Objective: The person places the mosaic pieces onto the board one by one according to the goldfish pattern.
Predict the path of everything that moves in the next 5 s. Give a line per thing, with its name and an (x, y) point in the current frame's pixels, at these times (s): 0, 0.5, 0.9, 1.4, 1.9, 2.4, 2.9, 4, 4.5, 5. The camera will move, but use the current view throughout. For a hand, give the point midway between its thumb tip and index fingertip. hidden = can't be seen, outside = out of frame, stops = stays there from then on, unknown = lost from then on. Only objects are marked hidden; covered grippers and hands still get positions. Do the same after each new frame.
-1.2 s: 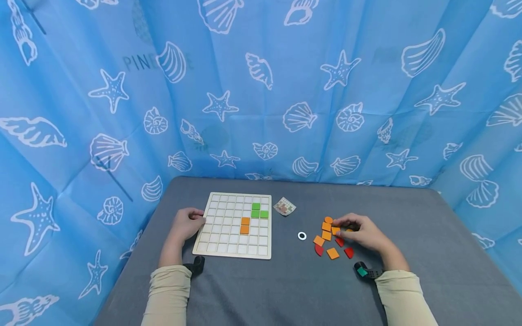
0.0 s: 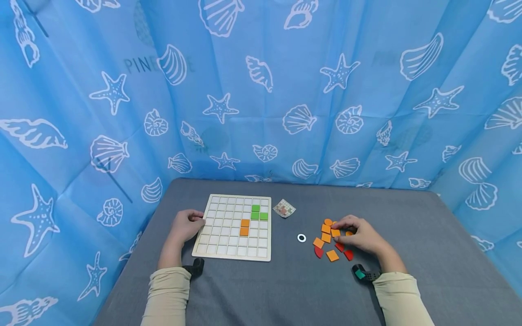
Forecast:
orange square tile: (335, 233) (336, 232) (332, 226) (294, 216) (251, 229) (243, 237) stops
right hand: (339, 233) (339, 232) (335, 227) (297, 218) (255, 230) (245, 238) (246, 240) (248, 236) (283, 227) (335, 231)

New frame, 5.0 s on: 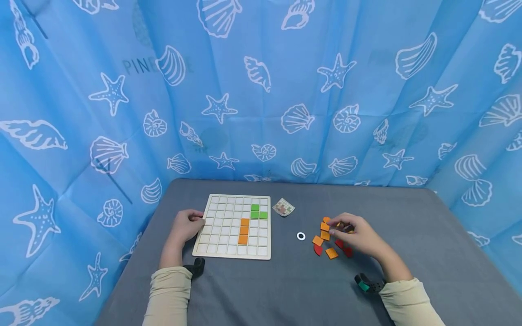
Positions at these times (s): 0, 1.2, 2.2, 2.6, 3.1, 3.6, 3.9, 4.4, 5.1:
red quarter-circle tile: (347, 253) (350, 252) (327, 242) (286, 238) (256, 239) stops
right hand: (334, 229) (352, 253) (328, 244) (288, 240) (258, 240) (255, 241) (255, 241) (258, 239) (310, 233)

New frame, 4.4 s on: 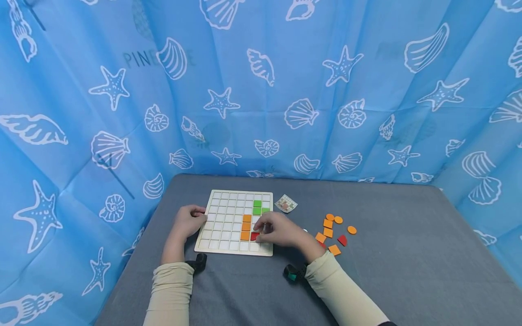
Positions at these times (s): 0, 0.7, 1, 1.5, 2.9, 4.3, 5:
orange square tile: (334, 250) (334, 250) (334, 250) (333, 250) (333, 247) (249, 218) (238, 217)
right hand: (261, 235) (313, 230) (328, 238) (335, 246) (335, 249) (251, 219) (239, 218)

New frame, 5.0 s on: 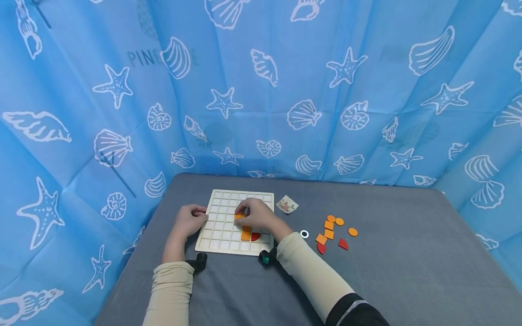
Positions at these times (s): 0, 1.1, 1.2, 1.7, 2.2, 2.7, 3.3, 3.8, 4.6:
orange square tile: (329, 234) hidden hidden hidden (328, 233) (329, 234) (329, 234) (329, 233) (316, 223)
right hand: (240, 219) (280, 210) (291, 211) (327, 227) (333, 232) (333, 234) (334, 235) (334, 235) (319, 225)

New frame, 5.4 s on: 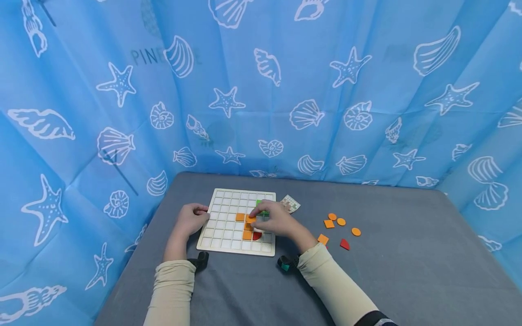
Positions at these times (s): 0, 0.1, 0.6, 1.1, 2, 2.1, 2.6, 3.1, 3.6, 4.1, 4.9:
orange square tile: (251, 220) (247, 221) (240, 225) stops
right hand: (255, 222) (251, 223) (243, 226) (242, 226) (239, 224) (239, 224) (255, 221) (302, 212) (329, 218) (332, 222) (332, 224)

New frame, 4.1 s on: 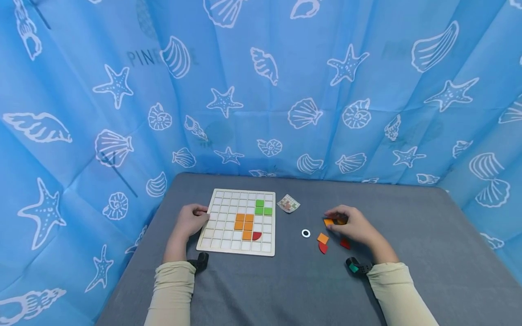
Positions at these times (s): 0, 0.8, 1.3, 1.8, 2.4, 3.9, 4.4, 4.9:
orange square tile: (328, 222) (329, 224) (328, 224) (323, 220) (280, 217) (237, 234) stops
right hand: (331, 221) (331, 224) (331, 223) (325, 220) (282, 218) (238, 235) stops

